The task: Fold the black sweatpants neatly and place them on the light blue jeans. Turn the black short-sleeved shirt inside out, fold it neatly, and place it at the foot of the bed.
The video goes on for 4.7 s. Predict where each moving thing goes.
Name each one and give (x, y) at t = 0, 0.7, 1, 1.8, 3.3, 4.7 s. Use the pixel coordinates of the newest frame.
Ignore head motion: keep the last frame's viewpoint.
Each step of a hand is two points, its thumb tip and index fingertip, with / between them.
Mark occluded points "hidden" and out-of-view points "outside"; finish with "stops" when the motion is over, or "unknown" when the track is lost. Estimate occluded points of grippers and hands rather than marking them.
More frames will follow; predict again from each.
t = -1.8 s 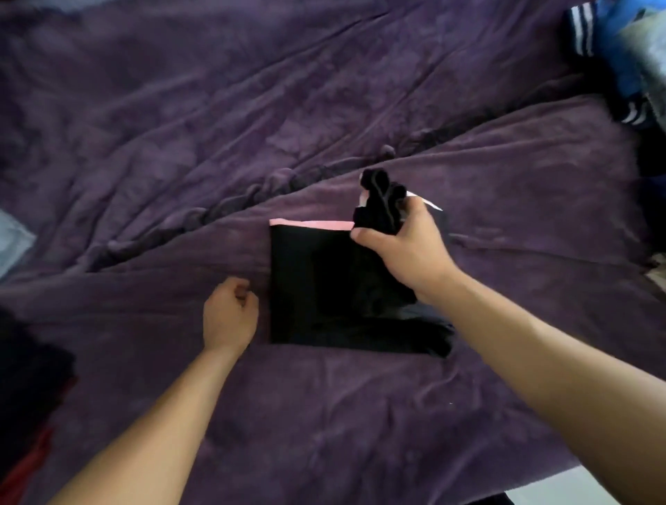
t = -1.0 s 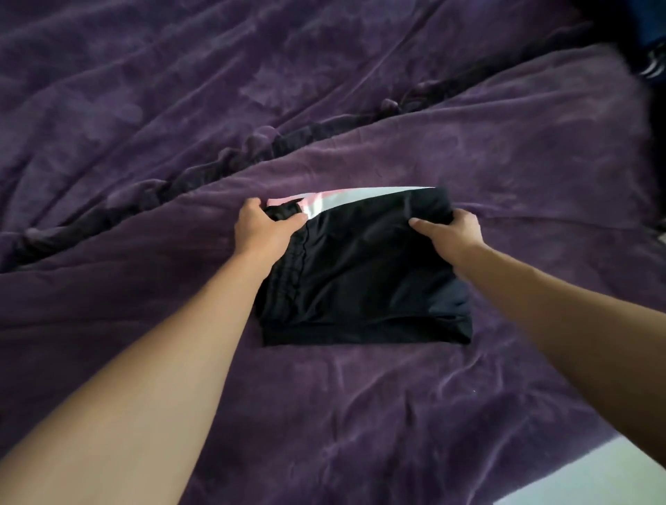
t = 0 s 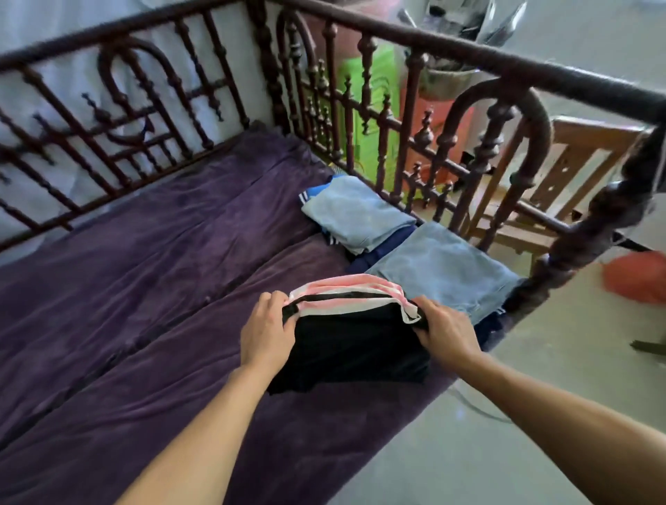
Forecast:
black sweatpants with pink-white stripe: (351, 338) (364, 207) (380, 208) (371, 211) hidden hidden
left hand: (295, 310)/(287, 307) (342, 157)/(340, 147) (369, 173)/(366, 162) (353, 222)/(348, 210) outside outside
right hand: (412, 325)/(410, 307) (404, 220)/(408, 214) (413, 222)/(418, 218) (395, 247)/(396, 229) outside outside

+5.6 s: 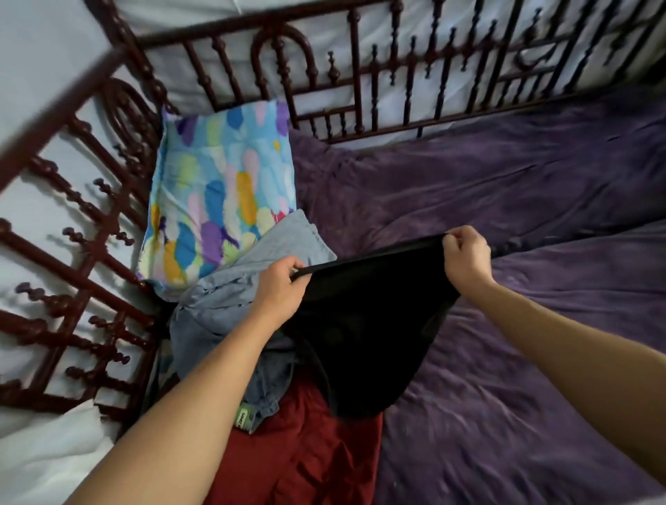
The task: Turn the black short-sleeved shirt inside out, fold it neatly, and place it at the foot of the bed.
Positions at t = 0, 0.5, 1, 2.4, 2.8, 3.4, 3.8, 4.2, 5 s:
black short-sleeved shirt: (369, 318) (465, 384) (446, 393) (532, 373) (657, 449) outside (562, 350) (514, 269) outside
left hand: (310, 271)/(308, 273) (457, 452)/(452, 442) (351, 377)/(348, 375) (442, 231)/(438, 241) (603, 240)/(563, 258) (563, 55)/(512, 117) (453, 137)/(417, 123) outside outside
right hand: (450, 237)/(447, 238) (604, 413)/(607, 421) (451, 357)/(450, 355) (603, 270)/(611, 269) outside outside outside outside outside

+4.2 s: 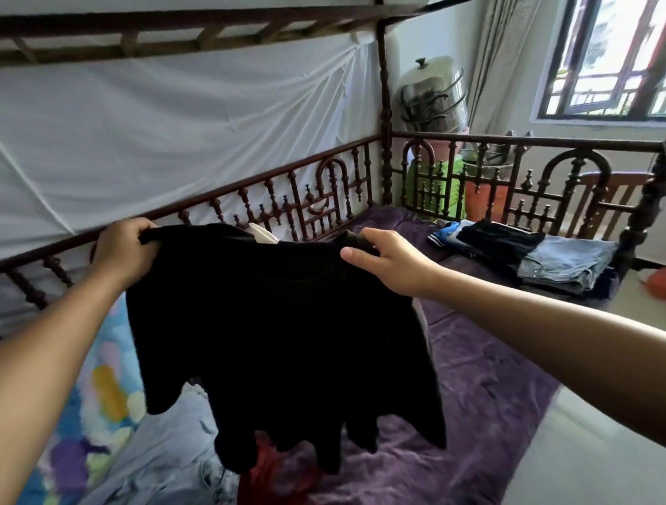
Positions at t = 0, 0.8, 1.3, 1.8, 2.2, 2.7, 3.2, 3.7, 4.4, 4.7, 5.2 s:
black short-sleeved shirt: (286, 338) (442, 315) (481, 322) (449, 338) (441, 345) (443, 328) (445, 347) (439, 341) (432, 336) (432, 336) (443, 342)
left hand: (159, 240)/(163, 236) (399, 251)/(401, 251) (448, 262)/(447, 261) (387, 327)/(384, 327) (367, 341)/(362, 338) (380, 327)/(369, 329) (367, 346)/(365, 347) (362, 334)/(361, 335) (401, 338)/(398, 335) (466, 372)/(463, 372) (487, 397)/(475, 389)
right hand: (340, 252)/(359, 262) (501, 290)/(515, 298) (531, 299)/(540, 306) (465, 297)/(463, 299) (424, 296)/(421, 295) (427, 273)/(424, 270) (411, 297)/(408, 295) (411, 294)/(410, 290) (463, 293)/(459, 293) (522, 340)/(517, 342) (551, 357)/(558, 365)

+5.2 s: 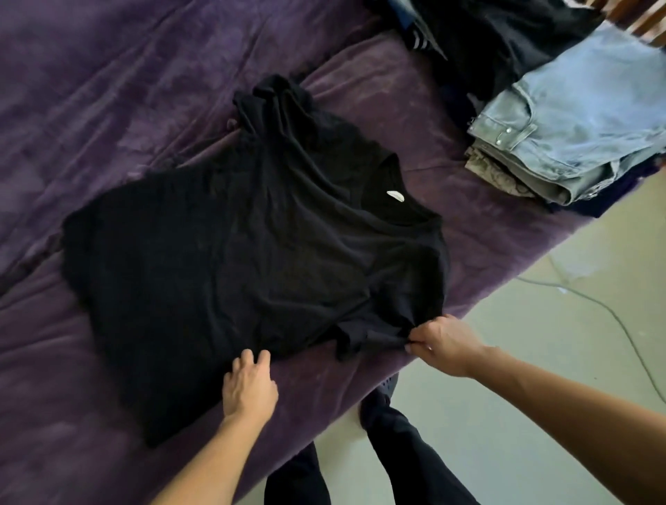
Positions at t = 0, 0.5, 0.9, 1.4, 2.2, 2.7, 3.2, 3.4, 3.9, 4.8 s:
black short-sleeved shirt: (250, 260) (253, 264) (232, 256) (233, 216) (233, 207) (225, 207) (220, 201) (211, 206) (214, 203) (267, 198)
left hand: (275, 374)/(268, 351) (268, 374)/(257, 354) (227, 378)/(224, 366) (86, 277)/(96, 267) (101, 258)/(98, 258) (10, 206)/(10, 215) (48, 265)/(47, 266) (65, 270)/(54, 286) (65, 298)/(38, 291) (267, 235)/(249, 204)
right hand: (406, 341)/(416, 344) (406, 316)/(404, 316) (371, 201)/(371, 199) (313, 72)/(311, 65) (339, 146)/(350, 147) (302, 146)/(294, 122) (198, 130)/(204, 127) (183, 173)/(174, 152) (308, 219)/(310, 187) (359, 116)/(369, 102)

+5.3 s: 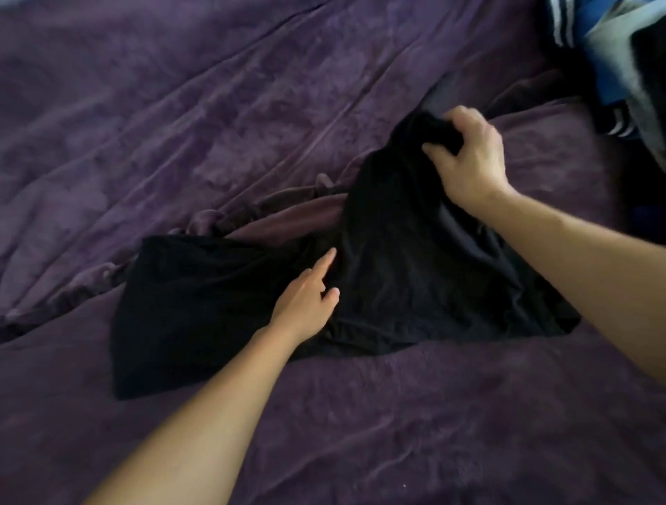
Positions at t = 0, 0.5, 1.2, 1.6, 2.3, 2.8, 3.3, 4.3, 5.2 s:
black short-sleeved shirt: (349, 286) (367, 313) (275, 345) (230, 330) (175, 351) (120, 343) (157, 349) hidden outside
left hand: (336, 284)/(332, 243) (354, 282)/(359, 269) (245, 322)/(255, 312) (216, 349)/(221, 324) (169, 345)/(182, 332) (104, 294)/(99, 282) (159, 271)/(154, 262) outside outside
right hand: (432, 143)/(440, 133) (494, 288)/(491, 265) (362, 275)/(379, 263) (337, 288)/(345, 261) (247, 299)/(289, 250) (221, 291)/(236, 255) (229, 298)/(249, 266) outside outside

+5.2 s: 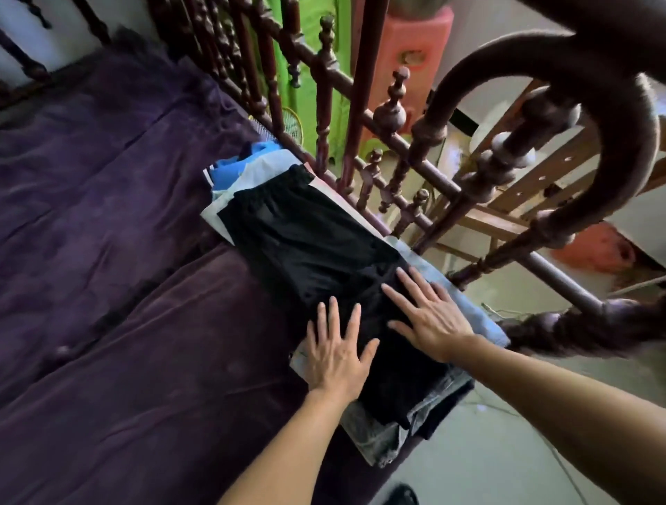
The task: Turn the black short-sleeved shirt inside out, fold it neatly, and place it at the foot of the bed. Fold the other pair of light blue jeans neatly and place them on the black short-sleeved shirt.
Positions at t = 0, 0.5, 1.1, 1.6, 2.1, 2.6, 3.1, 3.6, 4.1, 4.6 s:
black short-sleeved shirt: (387, 344) (389, 342) (427, 406) hidden hidden hidden hidden hidden hidden hidden
left hand: (372, 340)/(353, 311) (371, 348)/(354, 309) outside unknown
right hand: (389, 319)/(389, 287) (396, 327)/(392, 288) outside/(251, 504) unknown

